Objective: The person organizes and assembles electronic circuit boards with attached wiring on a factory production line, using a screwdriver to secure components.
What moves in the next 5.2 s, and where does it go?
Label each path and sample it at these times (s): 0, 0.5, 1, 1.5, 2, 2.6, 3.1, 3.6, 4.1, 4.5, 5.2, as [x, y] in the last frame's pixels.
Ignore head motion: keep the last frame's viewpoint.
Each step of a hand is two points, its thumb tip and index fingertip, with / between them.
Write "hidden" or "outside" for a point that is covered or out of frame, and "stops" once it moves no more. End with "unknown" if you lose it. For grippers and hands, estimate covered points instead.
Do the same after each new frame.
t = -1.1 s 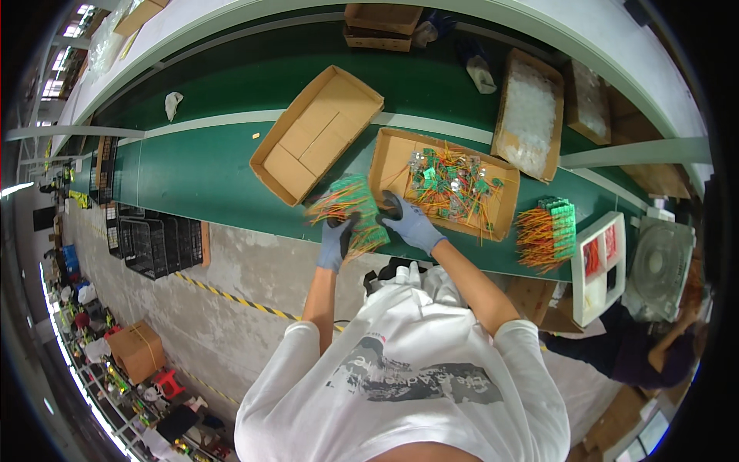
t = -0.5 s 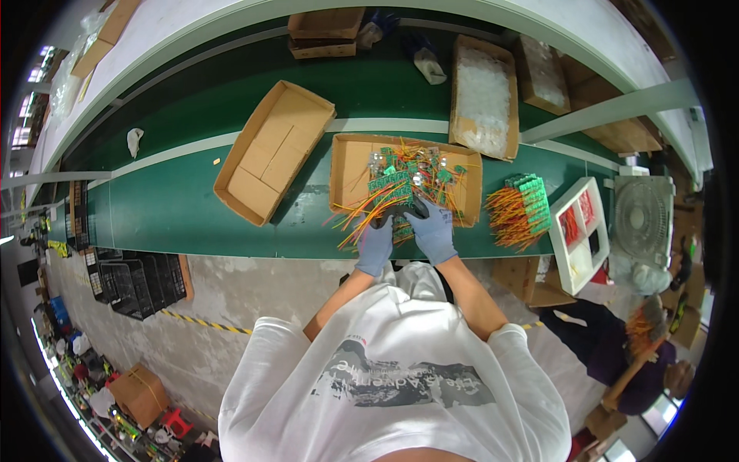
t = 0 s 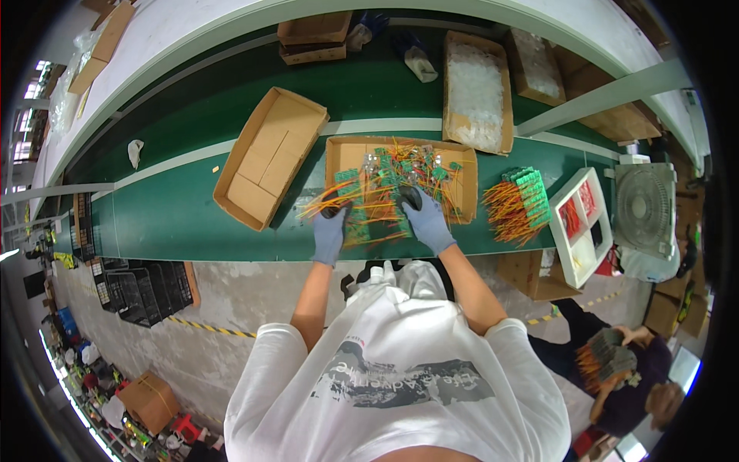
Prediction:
green circuit board panel with orange wires: [351, 203] [315, 214] [322, 222] [322, 222] [322, 222] [322, 222] [322, 222] [332, 232] [375, 219] [404, 215] [394, 200]
green circuit board panel with orange wires: [386, 206] [396, 197] [413, 189] [418, 192] [419, 198] [429, 196] hidden hidden hidden hidden hidden
left hand: [344, 207]/[340, 196] [334, 192]/[306, 179] [391, 185]/[381, 166] [409, 196]/[404, 179] [418, 201]/[416, 193] [422, 204]/[420, 194] [364, 194]/[345, 183] [322, 232]/[313, 227] [374, 227]/[371, 213] [401, 227]/[399, 211] [396, 213]/[387, 205]
right hand: [402, 202]/[409, 190] [412, 190]/[414, 179] [420, 199]/[426, 189] [425, 207]/[431, 197] [425, 208]/[432, 203] [433, 208]/[433, 194] [454, 182]/[471, 167] [380, 238]/[382, 227] [393, 218]/[388, 209] [416, 216]/[412, 215] [413, 213]/[416, 196]

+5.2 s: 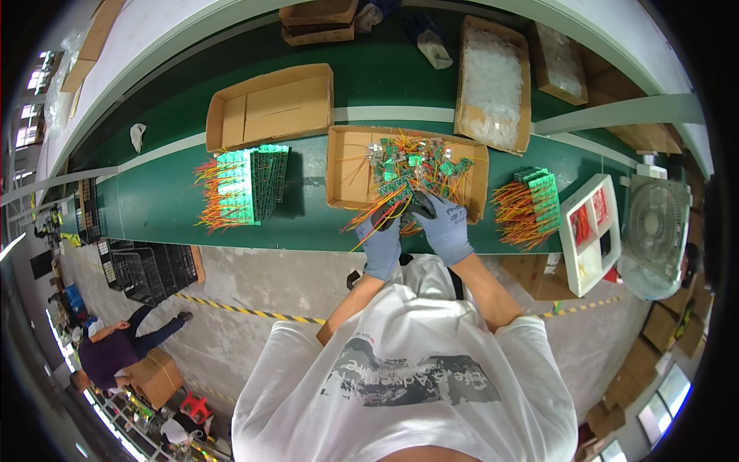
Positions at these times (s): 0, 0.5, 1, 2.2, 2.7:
green circuit board panel with orange wires: [397, 201] [401, 213] [409, 215] [400, 232] [389, 226]
left hand: [399, 213]/[390, 204] [391, 221]/[390, 207] [403, 213]/[400, 203] [401, 210]/[389, 205] [406, 209]/[405, 193]
right hand: [416, 215]/[421, 197] [416, 221]/[421, 196] [421, 198]/[428, 185] [422, 202]/[428, 187] [429, 207]/[426, 194]

